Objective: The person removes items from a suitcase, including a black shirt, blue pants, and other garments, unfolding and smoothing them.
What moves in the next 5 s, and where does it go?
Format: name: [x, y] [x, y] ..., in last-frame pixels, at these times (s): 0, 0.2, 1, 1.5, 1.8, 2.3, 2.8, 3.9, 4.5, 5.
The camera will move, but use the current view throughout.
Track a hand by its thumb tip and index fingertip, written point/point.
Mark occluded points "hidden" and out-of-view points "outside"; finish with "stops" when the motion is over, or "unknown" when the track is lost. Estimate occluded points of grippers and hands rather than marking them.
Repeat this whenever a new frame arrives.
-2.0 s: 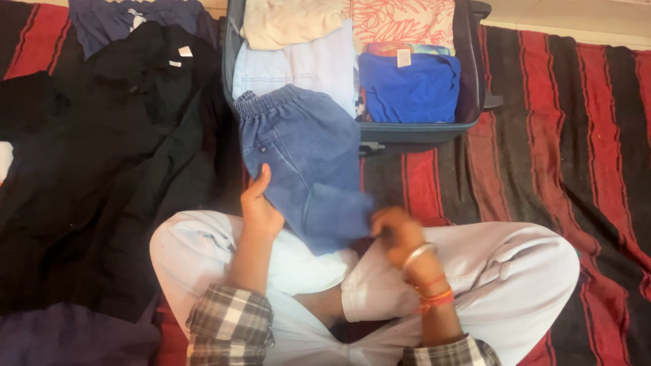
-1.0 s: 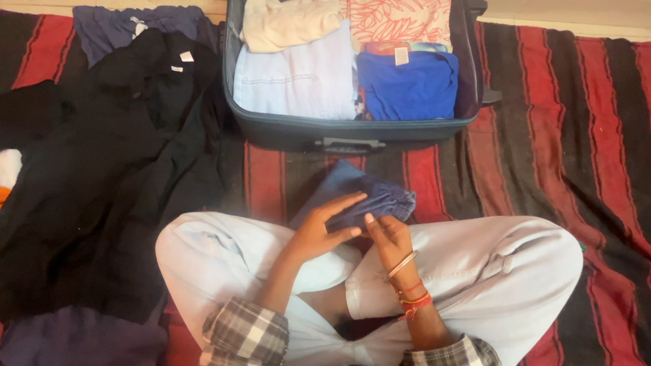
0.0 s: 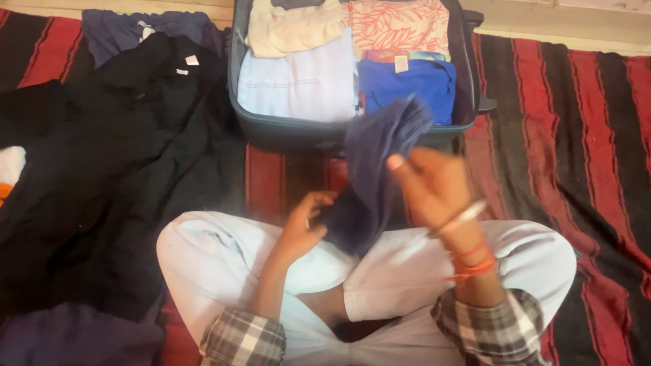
blue denim pants: [374, 173] [352, 201] [359, 193] [373, 123] [356, 127] [357, 127] [355, 151] [357, 158] [353, 149] [353, 155]
left hand: [328, 224]/[331, 201] [342, 219]/[335, 197] [305, 182]/[309, 183] [296, 70]/[263, 48] [281, 132]/[265, 120] [329, 216]/[326, 207] [241, 183]/[285, 175] [240, 246]/[246, 223] [331, 98]/[307, 75] [335, 96]/[335, 78]
right hand: [396, 162]/[420, 187] [352, 209]/[370, 218] [415, 169]/[403, 167] [484, 83]/[482, 74] [431, 139]/[438, 128] [355, 212]/[357, 204] [422, 182]/[396, 182] [452, 241]/[445, 216] [412, 112]/[429, 92] [401, 119]/[402, 119]

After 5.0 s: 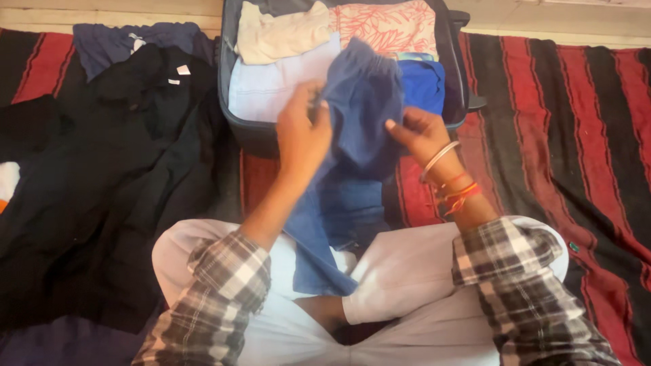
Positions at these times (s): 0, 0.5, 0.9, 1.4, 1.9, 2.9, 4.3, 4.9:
blue denim pants: [346, 163] [351, 175] [346, 181] [380, 164] [390, 117] [348, 131] [350, 157] [356, 131]
left hand: [325, 105]/[324, 88] [351, 168]/[334, 135] [330, 154]/[337, 132] [340, 148]/[335, 121] [354, 205]/[352, 193] [314, 219]/[305, 195] [307, 274]/[302, 257] [332, 70]/[316, 52]
right hand: [391, 125]/[392, 126] [370, 184]/[354, 159] [372, 172]/[410, 103] [438, 118]/[448, 78] [460, 51]/[462, 12] [356, 210]/[360, 201] [381, 279]/[392, 249] [370, 290]/[372, 275]

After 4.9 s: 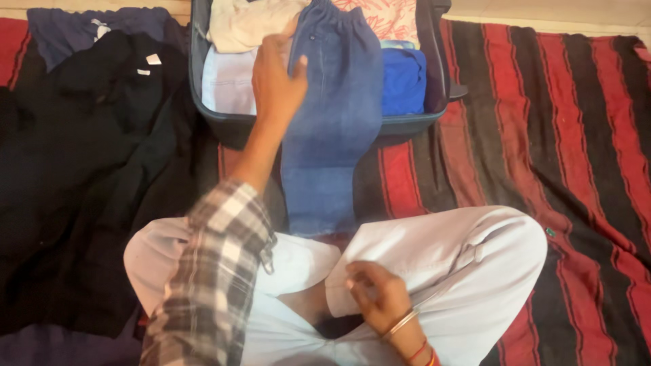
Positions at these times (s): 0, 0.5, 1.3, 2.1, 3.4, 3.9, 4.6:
blue denim pants: [331, 122] [337, 127] [329, 123] [312, 118] [310, 157] [312, 158] [329, 300]
left hand: [303, 58]/[285, 40] [345, 53]/[340, 34] [286, 85]/[272, 55] [299, 200]/[303, 190] [274, 190]/[266, 172] [284, 60]/[264, 48] [275, 311]/[300, 293]
right hand: [350, 283]/[352, 267] [363, 270]/[365, 248] [391, 128]/[403, 112] [335, 196]/[345, 180] [359, 318]/[337, 305] [340, 319]/[326, 293] [341, 268]/[329, 248]

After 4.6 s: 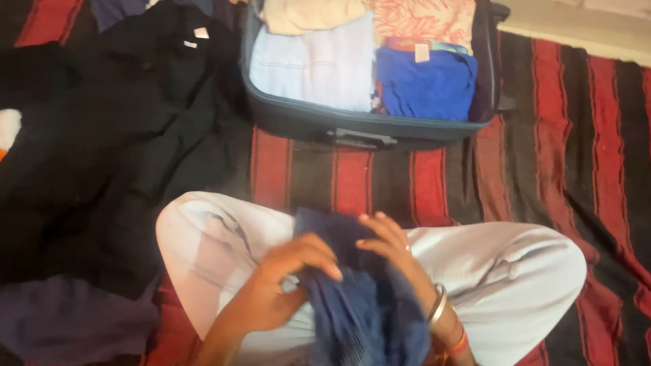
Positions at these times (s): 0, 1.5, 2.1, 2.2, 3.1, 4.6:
blue denim pants: [358, 295] [126, 119] [145, 119] [146, 118] [147, 107] [147, 107]
left hand: [307, 297]/[337, 283] [78, 216]/[71, 216] [98, 222]/[91, 223] [93, 223]/[87, 223] [237, 92]/[244, 76] [408, 82]/[405, 51]
right hand: [371, 265]/[360, 243] [228, 167]/[223, 150] [266, 209]/[256, 204] [269, 208]/[260, 206] [356, 145]/[355, 112] [353, 154]/[364, 123]

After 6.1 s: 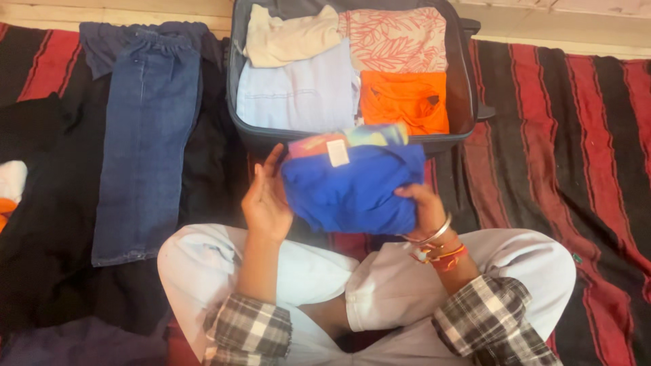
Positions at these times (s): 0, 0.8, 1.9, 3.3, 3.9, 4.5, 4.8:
royal blue printed T-shirt: [353, 184] [342, 176] [347, 178] [342, 183] [332, 216] [338, 227] [339, 233]
left hand: [261, 170]/[282, 152] [287, 182]/[312, 172] [282, 170]/[313, 160] [299, 179]/[316, 174] [312, 180]/[312, 161] [324, 186]/[315, 164] [326, 208]/[329, 171]
right hand: [402, 192]/[383, 177] [390, 181]/[393, 152] [375, 184]/[409, 142] [370, 195]/[369, 185] [361, 284]/[354, 280] [383, 203]/[378, 191] [385, 205]/[379, 195]

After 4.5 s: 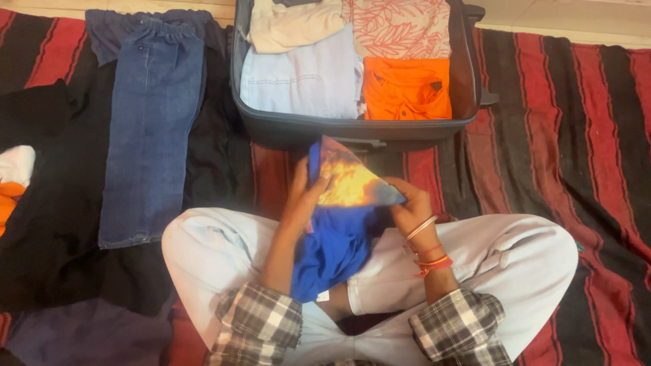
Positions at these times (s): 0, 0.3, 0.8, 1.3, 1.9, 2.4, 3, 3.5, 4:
royal blue printed T-shirt: [339, 219] [339, 224] [344, 233] [339, 206] [335, 207] [336, 216] [334, 216] [343, 227] [332, 212]
left hand: [324, 177]/[315, 155] [326, 199]/[329, 162] [334, 219]/[347, 185] [308, 168]/[327, 166] [334, 198]/[326, 158] [335, 184]/[322, 152] [317, 182]/[302, 144] [344, 211]/[349, 163] [261, 171]/[243, 158]
right hand: [384, 194]/[379, 182] [385, 197]/[380, 187] [394, 200]/[384, 175] [370, 202]/[386, 158] [383, 189]/[383, 178] [372, 201]/[393, 156] [398, 182]/[400, 171] [368, 199]/[366, 190] [435, 178]/[426, 176]

